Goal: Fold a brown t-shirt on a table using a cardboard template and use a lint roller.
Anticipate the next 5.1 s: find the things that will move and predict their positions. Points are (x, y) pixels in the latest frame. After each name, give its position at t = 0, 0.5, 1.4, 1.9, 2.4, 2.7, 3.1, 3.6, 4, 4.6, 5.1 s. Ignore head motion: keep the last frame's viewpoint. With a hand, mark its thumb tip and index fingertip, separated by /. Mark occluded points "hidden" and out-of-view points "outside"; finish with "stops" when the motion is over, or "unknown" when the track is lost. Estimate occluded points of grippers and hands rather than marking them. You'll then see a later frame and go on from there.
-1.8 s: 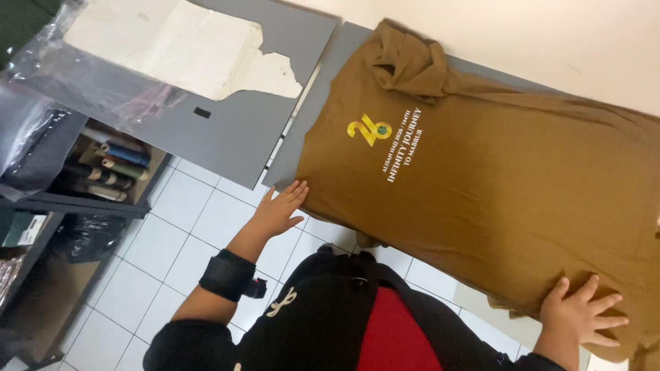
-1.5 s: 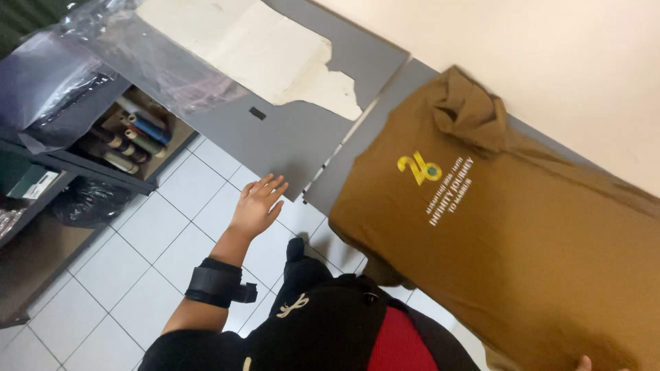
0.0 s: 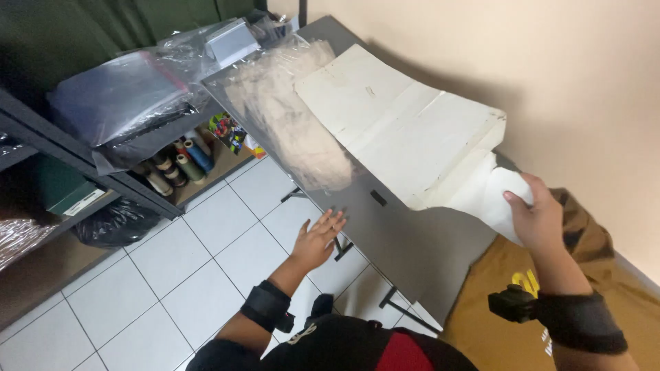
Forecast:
white cardboard template: (407, 139) (536, 299) (554, 341) (549, 336) (548, 330) (562, 319) stops
clear plastic bag: hidden (346, 175) (354, 180) (328, 112) (352, 120) stops
left hand: (332, 244)/(345, 220) (341, 205)/(344, 184) (319, 163)/(315, 142) (293, 100)/(264, 102) (372, 218)/(381, 197) (395, 255)/(399, 227) (399, 248)/(400, 217) (403, 252)/(408, 221) (416, 244)/(402, 220) (425, 242)/(423, 208) (429, 248)/(432, 213)
right hand: (508, 194)/(524, 174) outside outside outside outside outside outside outside outside outside outside

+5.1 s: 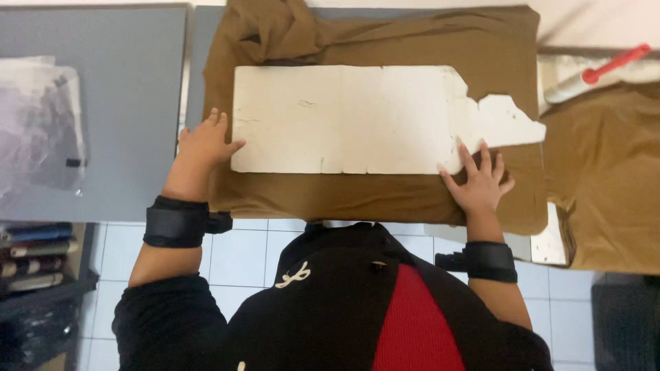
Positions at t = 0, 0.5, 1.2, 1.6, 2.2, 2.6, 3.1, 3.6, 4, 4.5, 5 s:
brown long-sleeved t-shirt: (376, 118) (376, 118) (376, 118) (381, 111) (400, 104) stops
left hand: (242, 147)/(222, 117) (262, 171)/(257, 145) (257, 175)/(247, 147) (266, 175)/(254, 146) (275, 172)/(258, 142) (277, 172)/(258, 141) (275, 173)/(255, 142) (277, 178)/(254, 148) (285, 174)/(264, 147) (291, 164)/(272, 140) (279, 181)/(257, 172)
right hand: (441, 172)/(464, 145) (444, 167)/(461, 142) (367, 81)/(374, 56) (313, 29)/(317, 15) (301, 118)/(298, 76) (301, 117)/(294, 74) (326, 136)/(325, 102) (392, 178)/(397, 148) (425, 180)/(431, 154) (433, 166)/(437, 143) (440, 166)/(446, 145)

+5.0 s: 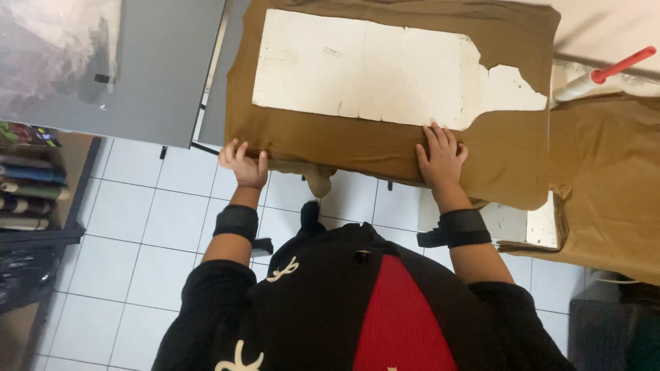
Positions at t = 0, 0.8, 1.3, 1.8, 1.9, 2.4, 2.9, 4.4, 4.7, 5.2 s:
brown long-sleeved t-shirt: (392, 88) (388, 95) (375, 102) (392, 90) (398, 84) (397, 66) (400, 66) (397, 101) (393, 102) (386, 113)
white cardboard template: (384, 72) (384, 72) (384, 72) (384, 72) (384, 72) (384, 72) (384, 72) (413, 72) (404, 76) (369, 78)
left hand: (264, 153)/(243, 141) (289, 228)/(286, 225) (257, 223)/(244, 193) (233, 102)/(246, 64) (236, 64)/(245, 17) outside (293, 107)/(291, 99) (278, 123)/(266, 96) (276, 127)/(263, 98) (284, 137)/(270, 104)
right hand: (418, 150)/(425, 130) (418, 200)/(411, 195) (504, 193)/(517, 189) (571, 151)/(550, 148) (585, 130)/(563, 130) (560, 69)/(544, 87) (498, 136)/(496, 108) (508, 166)/(525, 142) (482, 177)/(498, 152) (485, 176)/(496, 153)

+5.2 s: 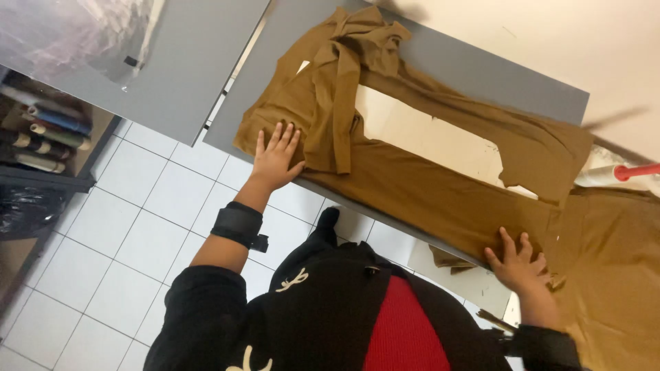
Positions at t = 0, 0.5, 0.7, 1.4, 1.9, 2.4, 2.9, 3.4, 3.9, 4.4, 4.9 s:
brown long-sleeved t-shirt: (412, 155) (412, 155) (412, 155) (406, 157) (396, 151) (402, 154) (418, 151) (416, 146) (398, 130) (390, 123) (393, 130)
left hand: (303, 165)/(297, 131) (308, 179)/(311, 141) (309, 181)/(314, 142) (311, 177)/(309, 141) (311, 175)/(310, 138) (317, 166)/(306, 134) (311, 150)/(302, 147) (316, 115)/(313, 104) (310, 112)/(302, 108) (299, 100)/(302, 93) (317, 40)/(325, 19)
right hand: (489, 248)/(506, 228) (401, 143)/(401, 118) (384, 125)/(382, 104) (337, 147)/(349, 140) (541, 67)/(544, 61) (494, 247)/(491, 230) (503, 230)/(509, 214) (516, 200)/(522, 182) (403, 110)/(406, 108) (400, 104)/(410, 99) (525, 135)/(542, 125)

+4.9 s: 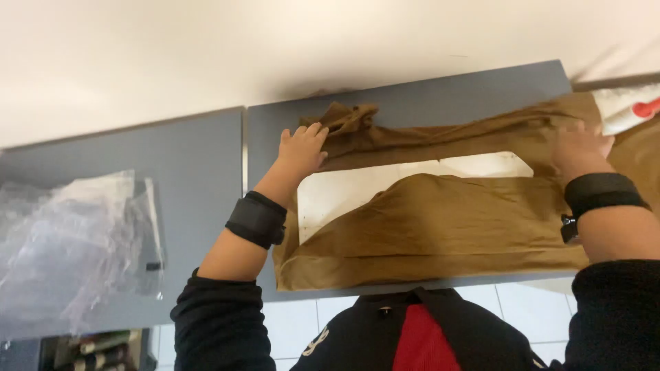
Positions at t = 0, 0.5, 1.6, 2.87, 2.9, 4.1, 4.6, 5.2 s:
brown long-sleeved t-shirt: (433, 201) (421, 211) (436, 208) (438, 216) (438, 216) (437, 195) (442, 201) (455, 216)
left hand: (323, 154)/(322, 135) (312, 134)/(324, 126) (237, 155)/(241, 149) (269, 275)/(276, 262) (265, 271)/(272, 259) (284, 276)/(282, 254) (231, 292)/(230, 274) (220, 310)/(228, 303)
right hand: (546, 144)/(554, 127) (552, 150)/(552, 141) (585, 106)/(583, 105) (535, 261)/(534, 224) (535, 260)/(532, 223) (557, 229)/(561, 203) (574, 219)/(593, 200) (629, 208)/(623, 206)

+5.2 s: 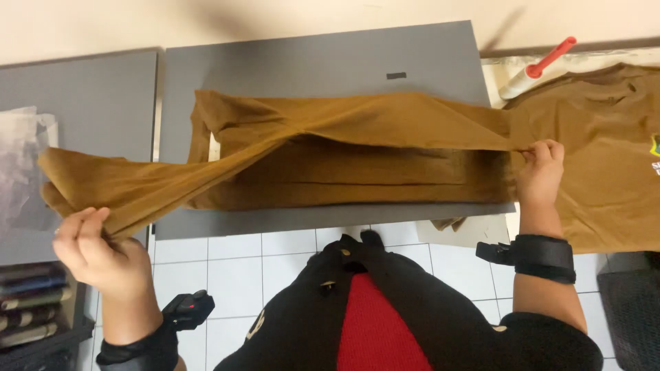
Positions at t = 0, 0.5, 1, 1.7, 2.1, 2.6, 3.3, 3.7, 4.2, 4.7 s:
brown long-sleeved t-shirt: (351, 146) (351, 147) (345, 145) (357, 141) (352, 151) (349, 152) (338, 158) (342, 152) (348, 141) (351, 147)
left hand: (100, 223)/(104, 214) (165, 238)/(167, 233) (320, 197)/(350, 206) (274, 173)/(281, 145) (290, 124)/(292, 101) (275, 131)/(290, 100) (223, 164)/(227, 163) (258, 206)/(278, 181) (253, 135)/(252, 129) (241, 140)/(240, 137)
right hand: (528, 152)/(524, 150) (450, 166)/(449, 146) (356, 180)/(341, 144) (443, 156)/(449, 149) (402, 147)/(412, 135) (460, 216)/(463, 211) (431, 312)/(438, 291) (458, 263)/(463, 245) (473, 124)/(493, 111) (470, 152)/(452, 149)

